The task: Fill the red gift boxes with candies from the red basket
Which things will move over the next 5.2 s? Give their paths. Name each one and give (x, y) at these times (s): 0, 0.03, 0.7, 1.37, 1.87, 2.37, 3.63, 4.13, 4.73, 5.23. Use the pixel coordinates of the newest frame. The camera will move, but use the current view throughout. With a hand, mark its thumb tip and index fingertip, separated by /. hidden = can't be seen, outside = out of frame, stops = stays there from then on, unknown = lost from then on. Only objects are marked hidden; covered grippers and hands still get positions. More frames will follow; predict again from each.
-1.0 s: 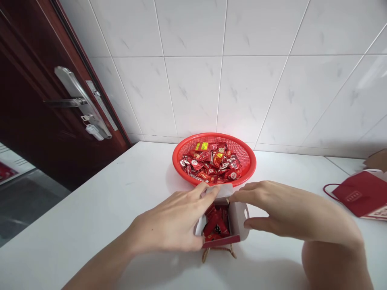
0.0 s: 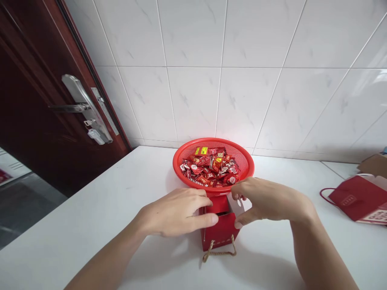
red gift box with rope handles: (219, 223) (219, 223) (220, 226) (227, 230) (232, 233) (234, 237) (323, 196) (336, 198) stops
red gift bag with window: hidden hidden hidden hidden hidden hidden hidden (153, 180) (153, 184) (202, 230)
right hand: (234, 223)/(240, 209) (233, 222)/(240, 209) (238, 220)/(227, 218) (238, 233)/(225, 214) (239, 250)/(231, 207) (247, 254)/(234, 223) (330, 194)/(319, 182) (310, 192)/(306, 194) (288, 190)/(283, 184) (221, 214)/(222, 187)

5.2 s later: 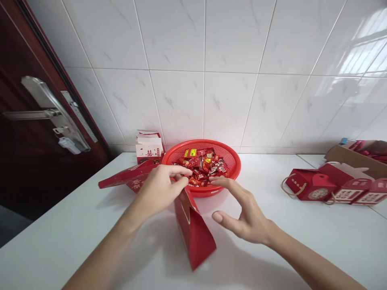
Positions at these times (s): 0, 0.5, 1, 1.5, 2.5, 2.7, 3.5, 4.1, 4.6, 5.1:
red gift bag with window: (195, 230) (230, 216) (220, 215) (215, 210) stops
left hand: (189, 177)/(192, 173) (213, 189)/(220, 174) (210, 204)/(209, 215) (210, 205)/(198, 222) (184, 158)/(186, 160) (184, 163)/(186, 163) (190, 158)/(194, 154) (184, 160)/(192, 159) (190, 179)/(192, 184) (199, 156)/(204, 158)
right hand: (211, 211)/(211, 186) (220, 189)/(223, 195) (211, 185)/(214, 190) (217, 157)/(216, 159) (212, 174)/(213, 179) (217, 175)/(213, 178) (207, 163)/(207, 161) (210, 159)/(209, 153) (211, 160)/(216, 155) (213, 150)/(217, 152)

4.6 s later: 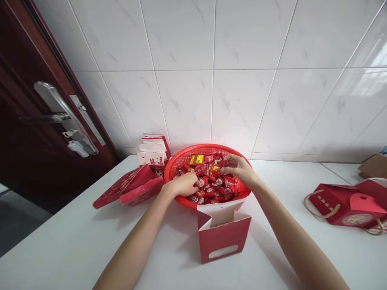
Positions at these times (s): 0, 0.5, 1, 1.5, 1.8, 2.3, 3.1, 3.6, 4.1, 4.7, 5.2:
handful of red wrapped candies: (224, 165) (225, 164) (225, 162) (224, 164) (224, 163) (227, 160) (240, 154) stops
left hand: (195, 189)/(198, 194) (206, 166)/(212, 167) (206, 178)/(213, 180) unknown
right hand: (219, 170)/(225, 164) (222, 160)/(227, 161) (225, 154)/(228, 156) (224, 158)/(227, 157) (223, 158)/(227, 155) (228, 154)/(229, 156) (240, 147)/(243, 150) (242, 147)/(245, 152) (242, 147)/(243, 151) stops

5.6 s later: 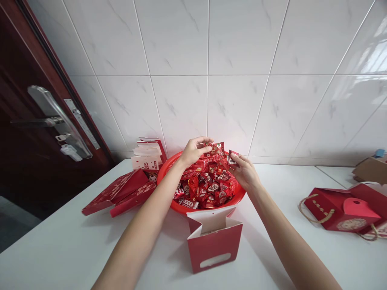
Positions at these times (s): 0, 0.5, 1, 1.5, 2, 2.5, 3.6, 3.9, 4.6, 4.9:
handful of red wrapped candies: (232, 160) (226, 162) (233, 165) (225, 167) (226, 169) (267, 175) (234, 207) (231, 216) (221, 223) (221, 217)
left hand: (214, 148)/(214, 143) (217, 172)/(213, 158) (208, 162)/(201, 153) (206, 159)/(206, 159) (206, 160)/(206, 160) (203, 225)/(196, 243) (202, 233)/(207, 223) (201, 240)/(216, 237) (202, 249)/(203, 240) (199, 247)/(204, 234)
right hand: (229, 153)/(230, 154) (227, 156)/(223, 156) (232, 159)/(228, 161) (223, 163)/(221, 163) (223, 164)/(221, 165) (277, 169)/(272, 171) (233, 208)/(251, 207) (234, 212)/(242, 217) (217, 226)/(220, 231) (217, 222)/(220, 228)

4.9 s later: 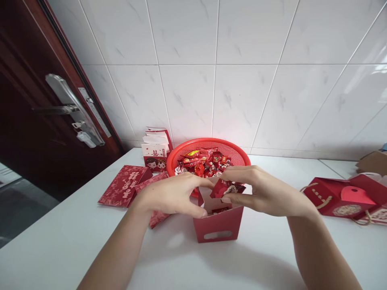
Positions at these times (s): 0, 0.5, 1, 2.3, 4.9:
red gift bag with window: (218, 217) (217, 218) (223, 220) (224, 198) hidden
handful of red wrapped candies: (226, 192) (224, 205) (221, 220) (223, 219) hidden
left hand: (207, 215)/(211, 207) (206, 212)/(209, 205) (206, 223)/(225, 209) (211, 164)/(215, 149) (157, 188)/(161, 184)
right hand: (223, 195)/(226, 201) (220, 196)/(221, 207) (247, 207)/(238, 206) (237, 165)/(231, 152) (338, 189)/(336, 184)

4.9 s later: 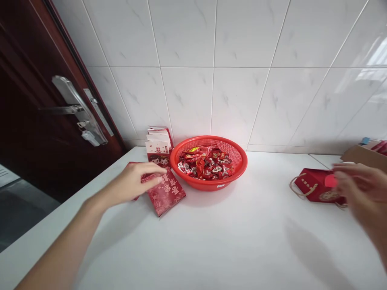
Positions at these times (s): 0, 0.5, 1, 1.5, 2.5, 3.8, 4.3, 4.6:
red floral gift bag: (165, 193) (163, 186) (182, 223) (217, 205) (215, 202) (218, 208) stops
left hand: (165, 177)/(167, 175) (174, 204)/(185, 199) (213, 196)/(214, 183) (212, 181)/(218, 176) (205, 200)/(217, 200) (208, 194)/(215, 190) (183, 157)/(186, 160) (195, 175)/(200, 166)
right hand: (317, 173)/(317, 169) (209, 222)/(209, 222) (199, 230)/(204, 209) (236, 185)/(228, 189) (224, 197)/(218, 190) (225, 191)/(222, 186) (232, 174)/(228, 177) (233, 178)/(227, 179)

